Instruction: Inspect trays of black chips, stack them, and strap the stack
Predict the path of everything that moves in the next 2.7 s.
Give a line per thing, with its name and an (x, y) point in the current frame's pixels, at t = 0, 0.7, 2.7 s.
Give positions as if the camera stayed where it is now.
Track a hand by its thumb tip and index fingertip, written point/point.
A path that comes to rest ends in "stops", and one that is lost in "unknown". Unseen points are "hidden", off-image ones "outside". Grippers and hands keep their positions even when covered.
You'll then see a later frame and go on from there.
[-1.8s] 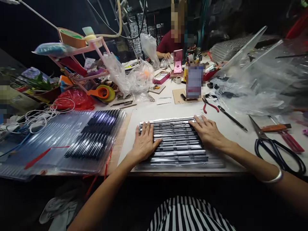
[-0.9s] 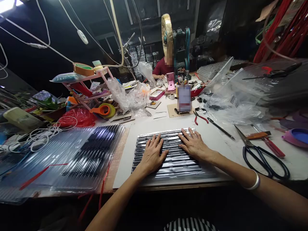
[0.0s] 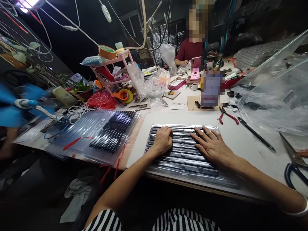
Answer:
left hand: (168, 136)/(173, 136) (182, 141)/(182, 130) (141, 144)/(140, 137)
right hand: (196, 144)/(191, 134) (195, 144)/(188, 135) (214, 159)/(210, 145)

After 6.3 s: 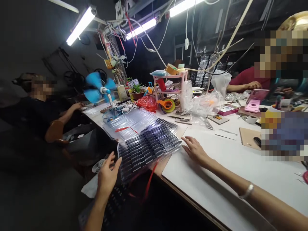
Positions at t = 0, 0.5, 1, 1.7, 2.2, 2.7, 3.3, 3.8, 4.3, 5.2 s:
clear tray of black chips: (148, 148) (180, 173) (258, 212) (267, 208) (266, 203) (254, 200) (248, 229) (264, 229) (239, 216) (235, 213)
clear ribbed plastic lid: (148, 146) (180, 171) (259, 211) (270, 206) hidden hidden hidden hidden hidden hidden
left hand: (124, 159)/(120, 154) (148, 162)/(147, 157) (196, 170)/(193, 158) (206, 178)/(206, 166) unknown
right hand: (184, 146)/(181, 140) (217, 181)/(212, 173) outside outside outside outside outside outside unknown

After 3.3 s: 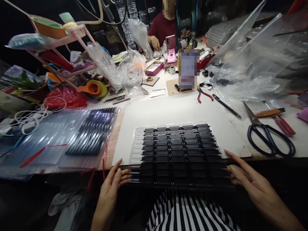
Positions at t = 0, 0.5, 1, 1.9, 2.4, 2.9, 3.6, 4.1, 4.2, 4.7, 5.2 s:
clear tray of black chips: (177, 154) (181, 150) (176, 148) (170, 151) (176, 148) (174, 148) (173, 146) (172, 143) (171, 141) (171, 141) (164, 140)
left hand: (121, 169)/(120, 160) (118, 152)/(127, 142) (116, 148)/(125, 135) (125, 144)/(125, 133) (127, 145)/(128, 133) (124, 144)/(127, 133) (125, 142)/(129, 133) (128, 141)/(132, 133) (128, 141)/(132, 134) (115, 144)/(128, 135) (119, 147)/(121, 135)
right hand: (233, 165)/(228, 151) (229, 151)/(228, 138) unknown

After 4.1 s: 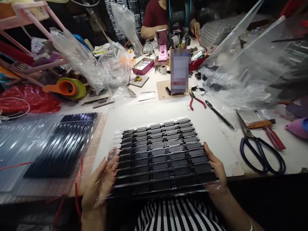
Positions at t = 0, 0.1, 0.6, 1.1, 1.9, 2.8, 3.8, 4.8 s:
clear tray of black chips: (161, 157) (160, 156) (157, 158) (150, 155) (151, 155) (149, 156) (147, 152) (145, 152)
left hand: (108, 160)/(114, 148) (108, 161)/(114, 149) (88, 169)/(108, 152) (95, 171)/(99, 152) (97, 169)/(102, 152) (95, 169)/(103, 154) (89, 169)/(99, 152) (92, 187)/(93, 155)
right hand: (202, 144)/(199, 143) (202, 145)/(201, 143) (197, 147)/(194, 146) (190, 147)/(185, 146) (191, 148)/(186, 143) unknown

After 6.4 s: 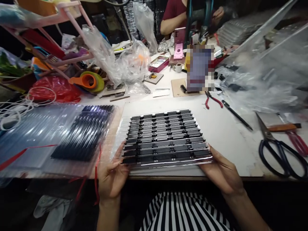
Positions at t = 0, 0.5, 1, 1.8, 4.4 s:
left hand: (118, 162)/(121, 142) (118, 155)/(118, 141) (118, 154)/(121, 141) (121, 154)/(126, 144) (122, 158)/(123, 154)

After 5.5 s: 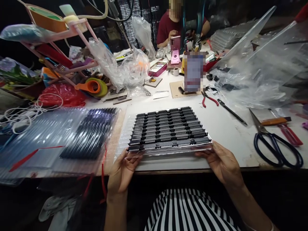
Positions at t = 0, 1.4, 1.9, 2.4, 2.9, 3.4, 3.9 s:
clear tray of black chips: (166, 129) (165, 133) (168, 136) (162, 143) (156, 143) (164, 141) (173, 142)
left hand: (128, 151)/(128, 155) (119, 146)/(123, 155) (123, 146)/(127, 144) (151, 174)/(140, 157) (144, 127)/(140, 117) (132, 135)/(127, 124) (133, 144)/(129, 135)
right hand: (213, 144)/(203, 142) (214, 145)/(210, 145) (204, 167)/(197, 170) (204, 136)/(198, 129) (162, 221)/(148, 194) (217, 155)/(205, 146) (227, 143)/(222, 138)

